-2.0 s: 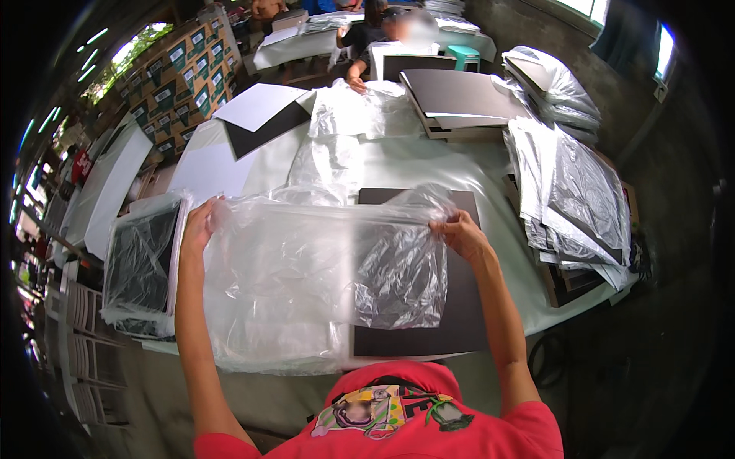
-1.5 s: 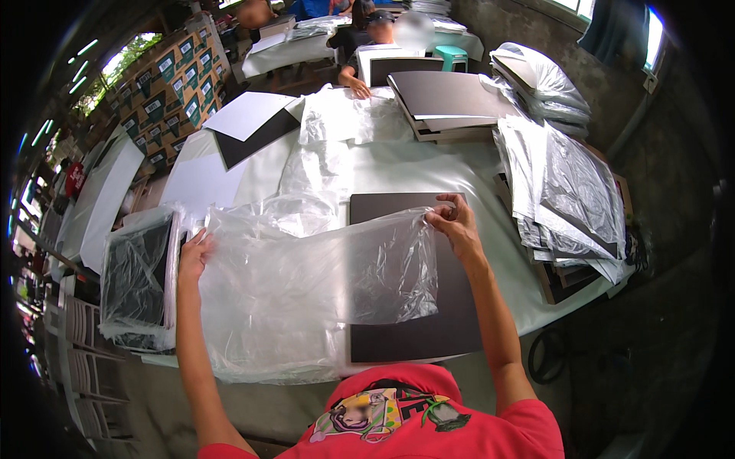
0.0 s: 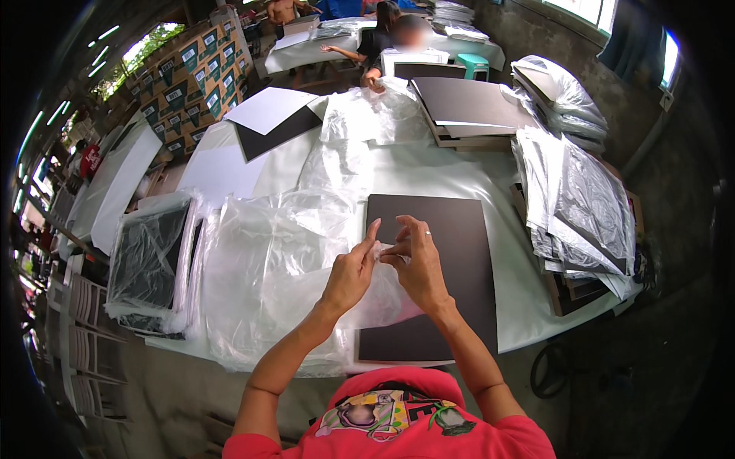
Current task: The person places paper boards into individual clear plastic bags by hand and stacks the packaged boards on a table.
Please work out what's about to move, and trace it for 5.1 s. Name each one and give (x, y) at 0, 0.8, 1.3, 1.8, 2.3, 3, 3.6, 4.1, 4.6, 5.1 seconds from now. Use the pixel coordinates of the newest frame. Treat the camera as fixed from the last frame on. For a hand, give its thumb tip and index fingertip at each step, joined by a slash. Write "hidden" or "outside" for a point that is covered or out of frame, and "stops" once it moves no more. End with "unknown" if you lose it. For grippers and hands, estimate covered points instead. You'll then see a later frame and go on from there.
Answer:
clear plastic bag: (350, 296) (371, 296) (371, 295) (364, 263) (390, 261) (365, 293) (335, 297) (355, 240) (423, 253) (423, 218)
left hand: (375, 252)/(374, 219) (373, 247)/(373, 212) (367, 249)/(366, 213) (376, 251)/(345, 195) (351, 261)/(373, 275) (212, 281)/(213, 300) (281, 358)/(299, 367) (224, 223)/(237, 208) (329, 241)/(337, 228) (360, 216)/(364, 202)
right hand: (384, 259)/(398, 222) (380, 261)/(398, 224) (385, 267)/(399, 232) (422, 249)/(417, 241) (429, 243)/(418, 251) (461, 267)/(446, 266) (499, 276)/(475, 273) (485, 296)/(452, 296) (511, 254)/(497, 242) (481, 217)/(483, 202)

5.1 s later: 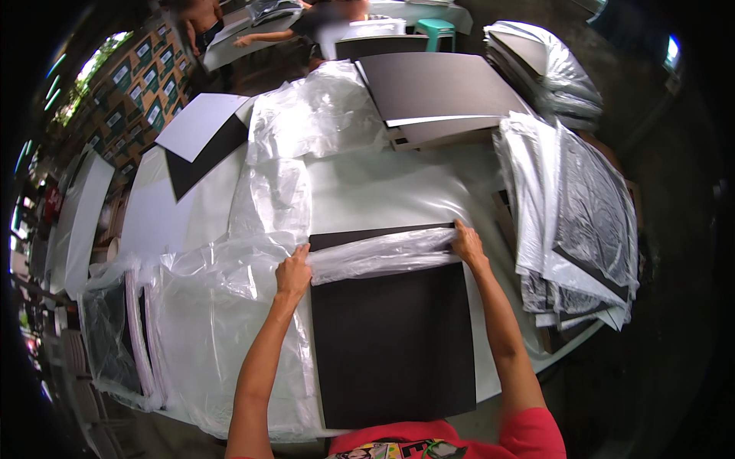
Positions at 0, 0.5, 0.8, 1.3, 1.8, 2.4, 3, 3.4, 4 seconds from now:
left hand: (303, 266)/(306, 245) (303, 254)/(305, 232) (302, 259)/(306, 236) (303, 267)/(307, 242) (308, 258)/(312, 234) (309, 258)/(312, 233) (309, 260)/(312, 234) (314, 269)/(318, 244) (313, 252)/(323, 228)
right hand: (457, 238)/(459, 218) (451, 240)/(451, 228) (451, 245)/(451, 226) (452, 246)/(450, 233) (455, 247)/(458, 227) (453, 245)/(457, 224) (452, 242)/(455, 221) (449, 248)/(458, 223) (463, 237)/(468, 222)

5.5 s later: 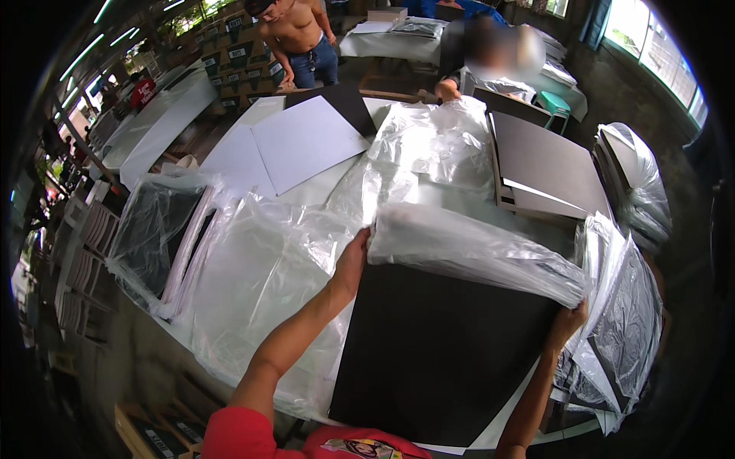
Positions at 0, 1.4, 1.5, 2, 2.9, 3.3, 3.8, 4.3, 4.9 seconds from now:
clear plastic bag: (473, 252) (449, 299) (453, 302) (452, 317) (433, 368) (432, 383) (599, 331) (620, 302) (612, 303)
black and white paper board: (450, 333) (437, 343) (438, 342) (439, 347) (436, 370) (435, 384) (595, 333) (617, 302) (610, 303)
left hand: (371, 235)/(393, 234) (361, 197)/(376, 189) (338, 199)/(349, 184) (389, 362)/(395, 330) (313, 391)/(318, 372) (343, 424)/(358, 403) (342, 288)/(314, 267) (297, 234)/(292, 239) (287, 243)/(286, 245)
right hand: (570, 296)/(572, 287) (519, 362)/(532, 354) (528, 360)/(535, 355) (498, 408)/(506, 396) (460, 458)/(473, 448) outside/(435, 448) (634, 433)/(640, 428) (616, 385)/(620, 392) (627, 359)/(637, 365)

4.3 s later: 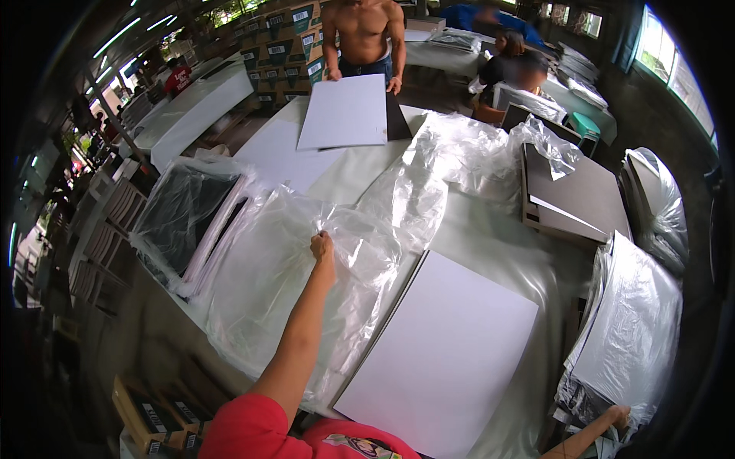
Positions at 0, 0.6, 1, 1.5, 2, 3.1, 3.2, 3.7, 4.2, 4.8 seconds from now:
clear plastic bag: (299, 287) (303, 294) (296, 290) (283, 290) (286, 288) (277, 287) (277, 283) (275, 283) (275, 279) (135, 349)
left hand: (325, 230)/(319, 235) (314, 237)/(313, 240) (307, 241)/(315, 244) (296, 252)/(304, 254) (298, 251)/(309, 254) (296, 257)/(306, 262) (294, 257)/(306, 262) (293, 261)/(305, 268) (209, 287)/(222, 277) (148, 336)/(152, 316)
right hand: (619, 411)/(622, 419) (633, 385)/(641, 391) (400, 290)/(405, 270) (321, 252)/(319, 244) (320, 257)/(324, 242) (309, 254)/(299, 245) (313, 251)/(304, 240) (308, 252)/(301, 244) (323, 247)/(315, 240) (343, 239)/(342, 229)

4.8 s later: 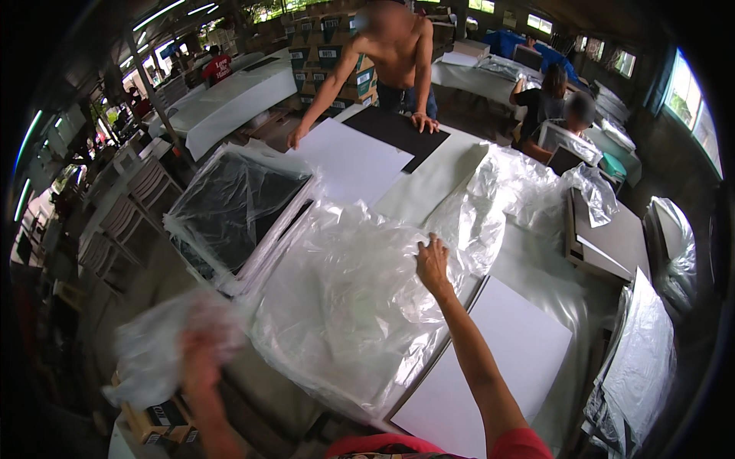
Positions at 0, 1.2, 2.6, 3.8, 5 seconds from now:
clear plastic bag: (172, 348) (379, 413) (380, 422) (377, 430) (375, 410)
left hand: (203, 339)/(208, 316) (411, 362)/(431, 331) (400, 386)/(428, 327) (405, 416)/(437, 359) (378, 368)/(399, 356)
right hand: (419, 258)/(418, 248) (433, 387)/(422, 387) (418, 433)/(403, 427) (417, 437)/(402, 432) (421, 368)/(424, 369)

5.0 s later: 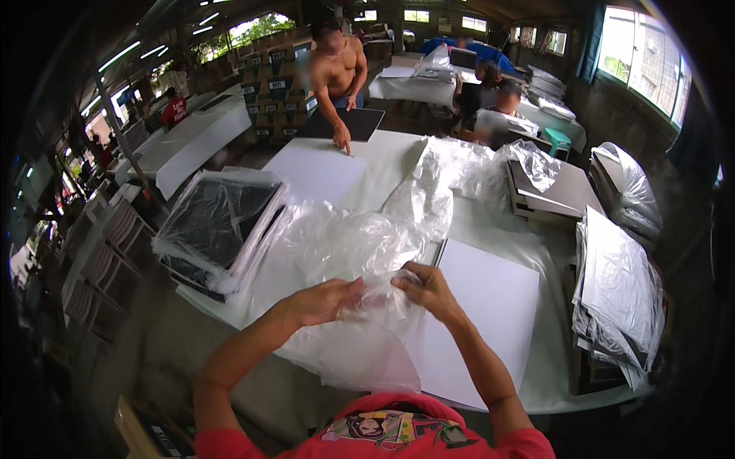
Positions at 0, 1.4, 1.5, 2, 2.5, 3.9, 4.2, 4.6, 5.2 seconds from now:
clear plastic bag: (367, 333) (388, 318) (398, 312) (391, 294) (398, 291) (421, 305) (437, 310) (453, 314) (410, 343)
left hand: (361, 285)/(378, 285) (375, 271)/(392, 275) (373, 271)/(389, 274) (351, 249)/(363, 239) (319, 232)/(329, 225) (356, 249)/(387, 253) (417, 307)/(420, 294) (407, 277)/(418, 267) (415, 309)/(426, 299)
right hand: (395, 281)/(399, 285) (460, 257)/(452, 248) (462, 249)/(459, 247) (485, 233)/(487, 223) (480, 233)/(485, 215) (446, 265)/(443, 278) (462, 260)/(460, 273) (463, 273)/(473, 263) (438, 325)/(440, 314)

